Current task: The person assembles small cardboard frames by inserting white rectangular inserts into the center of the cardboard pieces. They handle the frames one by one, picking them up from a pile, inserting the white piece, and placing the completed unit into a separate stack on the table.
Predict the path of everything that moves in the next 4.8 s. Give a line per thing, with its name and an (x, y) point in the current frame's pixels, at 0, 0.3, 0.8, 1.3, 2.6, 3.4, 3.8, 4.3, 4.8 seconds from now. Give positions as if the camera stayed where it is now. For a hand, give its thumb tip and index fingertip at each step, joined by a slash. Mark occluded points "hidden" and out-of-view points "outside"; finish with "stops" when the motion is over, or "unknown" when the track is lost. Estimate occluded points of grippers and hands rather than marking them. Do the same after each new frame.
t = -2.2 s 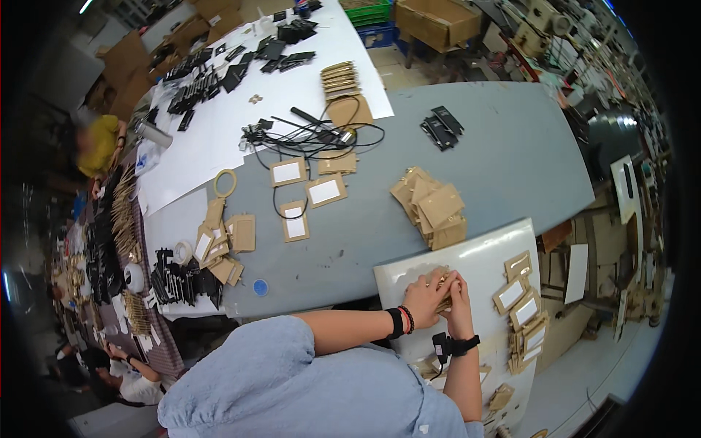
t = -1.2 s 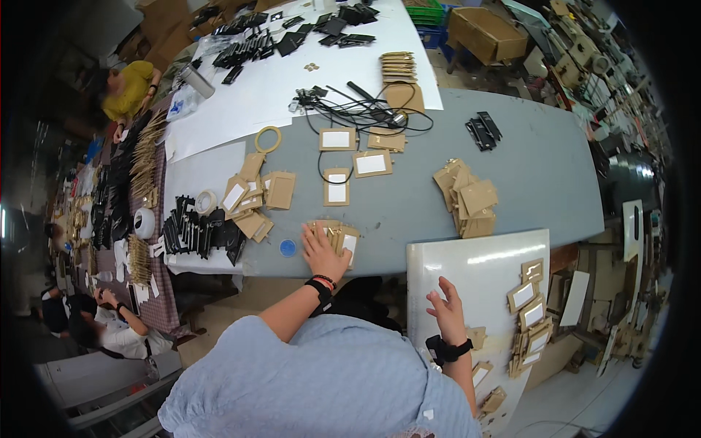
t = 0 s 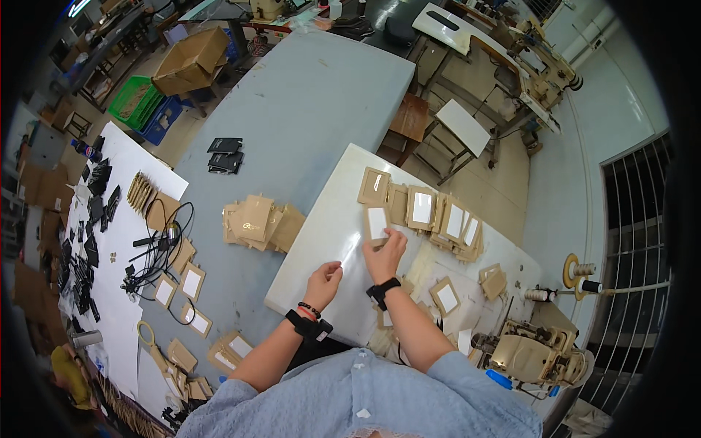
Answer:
bundle of tan card holders: (376, 223) (328, 283) (331, 280) (332, 272) (326, 298) (317, 304) (321, 300) (321, 299) (315, 301)
tan card holder with white insert: (453, 220) (453, 220) (454, 217) (436, 222) hidden hidden hidden hidden hidden
tan card holder: hidden hidden hidden (448, 214) (445, 216) (390, 309) (358, 346) (442, 295) (444, 294)
left hand: (339, 269)/(335, 260) (319, 265)/(319, 257) (321, 288)/(324, 275) (330, 276)/(335, 263) (326, 299)/(328, 290) (329, 310)/(326, 300) (328, 306)/(324, 298) (326, 300)/(322, 295) (318, 296)/(319, 293)
right hand: (368, 243)/(385, 229) (348, 294)/(344, 265) (440, 218)/(467, 215) (428, 236)/(435, 224) (432, 224)/(462, 217) (393, 324)/(402, 306) (356, 362)/(361, 341) (428, 314)/(448, 295) (436, 243)/(458, 241)

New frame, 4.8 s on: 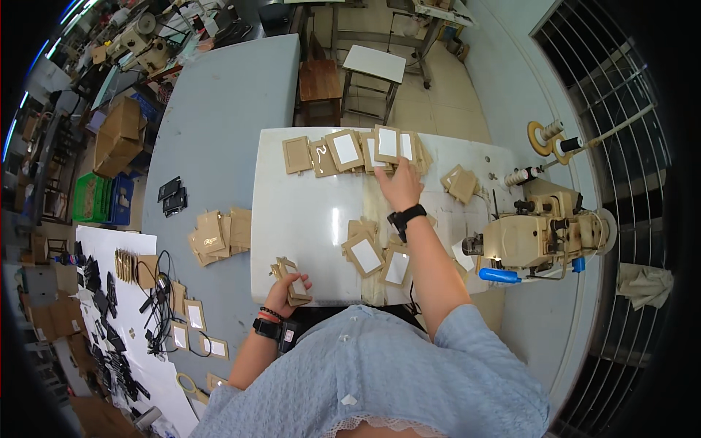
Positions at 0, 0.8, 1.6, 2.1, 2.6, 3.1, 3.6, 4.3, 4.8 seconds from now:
bundle of tan card holders: (290, 279) (279, 259) (294, 264) (286, 242) (276, 251) (280, 251) (281, 250) (279, 250) (265, 255)
tan card holder with white insert: (386, 143) (304, 251) hidden hidden hidden hidden hidden hidden hidden
tan card holder with white insert: (372, 154) (372, 154) (382, 152) (298, 240) hidden hidden hidden hidden hidden
tan card holder with white insert: hidden hidden hidden (377, 153) (377, 153) (376, 151) (387, 149) (349, 170) (293, 261)
left hand: (296, 274)/(299, 273) (272, 243)/(297, 246) (286, 252)/(308, 249) (299, 241)/(304, 238) (301, 255)/(262, 246) (293, 263)/(266, 246) (295, 263)/(266, 246) (294, 263)/(267, 247) (281, 263)/(255, 252)
right hand: (378, 174)/(400, 162) (333, 251)/(311, 229) (369, 165)/(396, 147) (301, 258)/(303, 239) (306, 274)/(297, 252) (374, 178)/(386, 158) (391, 165)/(397, 155) (380, 181)/(380, 170) (310, 247)/(306, 246)

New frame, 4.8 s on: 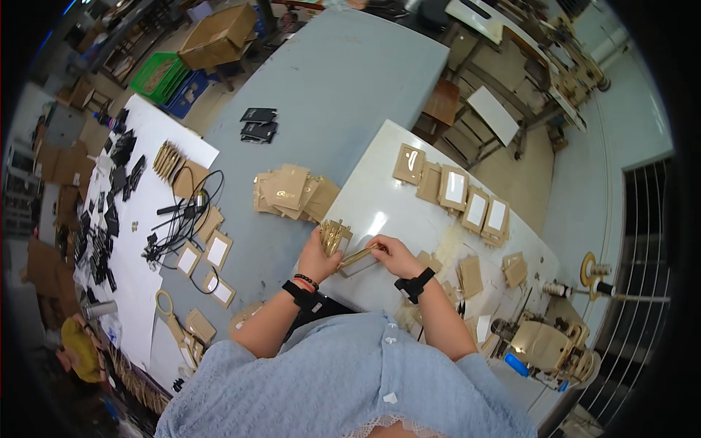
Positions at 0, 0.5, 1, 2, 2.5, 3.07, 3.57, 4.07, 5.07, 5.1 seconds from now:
bundle of tan card holders: (333, 238) (298, 272) (259, 314) (255, 314) (260, 307) stops
tan card holder with white insert: (359, 260) (316, 278) (271, 302) (264, 304) hidden hidden hidden hidden hidden hidden
tan card holder: (410, 163) (410, 163) (410, 163) (410, 163) (410, 163) (386, 186) (365, 221) (338, 254) (333, 265) (334, 265)
tan card holders with white inserts: (453, 187) (453, 187) (453, 187) (453, 187) (453, 187) (453, 187) (453, 187) (454, 185) (376, 251) (376, 251)
left hand: (339, 252)/(318, 227) (321, 281)/(293, 261) (289, 303)/(260, 306) (275, 317)/(242, 325) (315, 292)/(299, 272) (341, 291)/(340, 280) (340, 250)/(337, 243) (328, 253)/(333, 247) (332, 268)/(331, 261) (332, 267)/(332, 261)
right hand: (374, 253)/(371, 250) (331, 263)/(325, 260) (287, 292)/(281, 278) (282, 306)/(274, 286) (333, 244)/(337, 232) (376, 209)/(389, 191) (363, 241)/(380, 208) (437, 199)/(461, 188) (385, 253)/(396, 233) (383, 256)/(394, 235)

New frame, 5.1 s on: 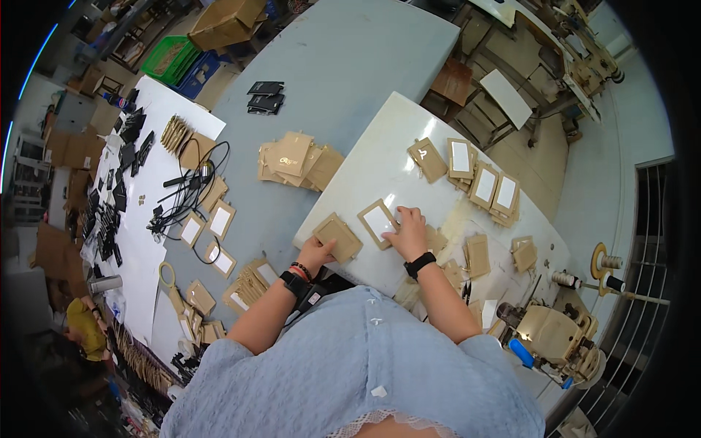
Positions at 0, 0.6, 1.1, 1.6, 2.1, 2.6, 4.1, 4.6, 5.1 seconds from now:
tan card holder: (337, 238) (336, 227) (345, 219) (354, 210) stops
tan card holders with white inserts: (380, 223) (394, 209) (359, 223) (322, 235) (318, 250) (312, 248) (341, 221) (333, 226) (335, 235)
tan card holder: (427, 160) (427, 160) (427, 160) (418, 156) (411, 166) (347, 214) hidden hidden hidden
left hand: (335, 239)/(335, 233) (331, 228)/(336, 221) (342, 218)/(351, 211) (316, 224)/(327, 220) (317, 238)/(323, 236) (311, 236)/(319, 235) (334, 220)/(347, 210) (329, 231)/(337, 210) (335, 244)/(342, 221)
right hand: (388, 229)/(400, 208) (403, 215)/(400, 213) (384, 228)/(378, 218) (414, 177)/(430, 161) (410, 186)/(423, 166) (360, 217)/(359, 207) (372, 245)/(379, 203) (373, 238)/(383, 220) (374, 239)/(376, 224)

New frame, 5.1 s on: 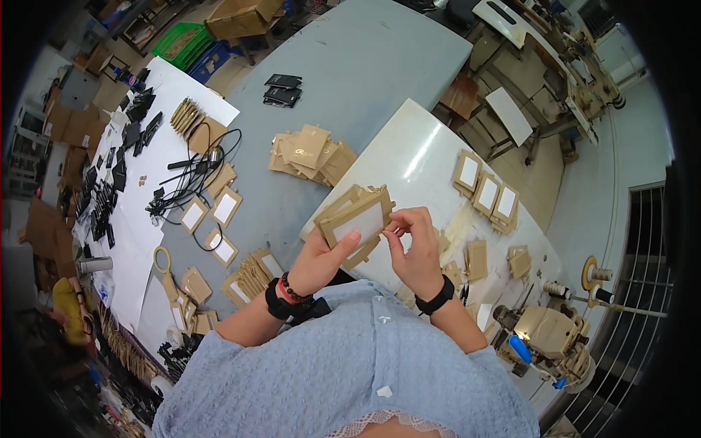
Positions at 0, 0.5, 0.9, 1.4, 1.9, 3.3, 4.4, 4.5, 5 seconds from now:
tan card holders with white inserts: (357, 223) (367, 218) (405, 225) (424, 233) (411, 230) (360, 230) (354, 199) (349, 204) (341, 230)
tan card holder with white insert: (468, 172) (468, 172) (468, 172) (468, 172) (468, 172) (468, 172) (372, 207) (364, 221) (349, 234)
left hand: (355, 233)/(361, 213) (362, 220)/(365, 204) (405, 224)/(406, 216) (424, 231)/(424, 222) (408, 229)/(412, 220) (354, 240)/(357, 221) (359, 205)/(367, 203) (357, 208)/(365, 205) (345, 234)/(352, 219)
right hand: (390, 232)/(395, 216) (398, 262)/(405, 242) (434, 337)/(442, 331) (464, 340)/(464, 341) (448, 341)/(452, 344) (373, 245)/(376, 228) (364, 226)/(371, 202) (376, 218)/(377, 204) (452, 184)/(458, 181)

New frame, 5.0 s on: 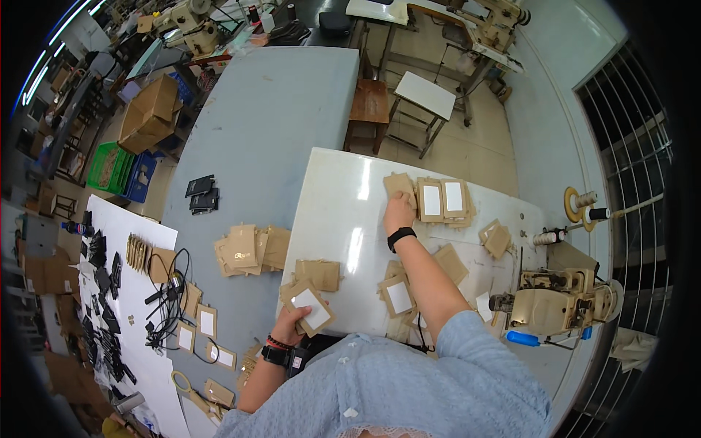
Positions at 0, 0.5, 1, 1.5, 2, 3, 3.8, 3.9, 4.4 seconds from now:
tan card holders with white inserts: (307, 307) (312, 286) (311, 285) (302, 303) (298, 294) (274, 306) (310, 300) (315, 288) (303, 293)
tan card holder with white insert: (312, 311) (312, 289) hidden hidden hidden hidden hidden hidden hidden
tan card holder: (399, 188) (339, 244) (315, 284) (305, 305) (295, 297) (275, 310) (315, 305) (321, 293) (307, 297)
tan card holder with white insert: hidden (399, 202) (399, 202) (400, 197) (341, 255) (363, 273) (324, 273) stops
tan card holder with white insert: (453, 197) (453, 197) (453, 197) (453, 197) (453, 197) (453, 197) (453, 195) (453, 194) (374, 261)
left hand: (310, 310)/(312, 291) (311, 286)/(308, 269) (317, 288)/(311, 267) (313, 304)/(297, 291) (305, 293)/(298, 276) (278, 304)/(275, 292) (311, 298)/(313, 289) (316, 286)/(318, 278) (312, 293)/(305, 277)
right hand: (394, 204)/(399, 197) (366, 249)/(358, 243) (334, 290)/(334, 282) (396, 214)/(404, 201) (374, 243)/(367, 236) (389, 259)/(387, 254) (443, 206)/(467, 197) (440, 209)/(465, 197) (391, 273)/(388, 241)

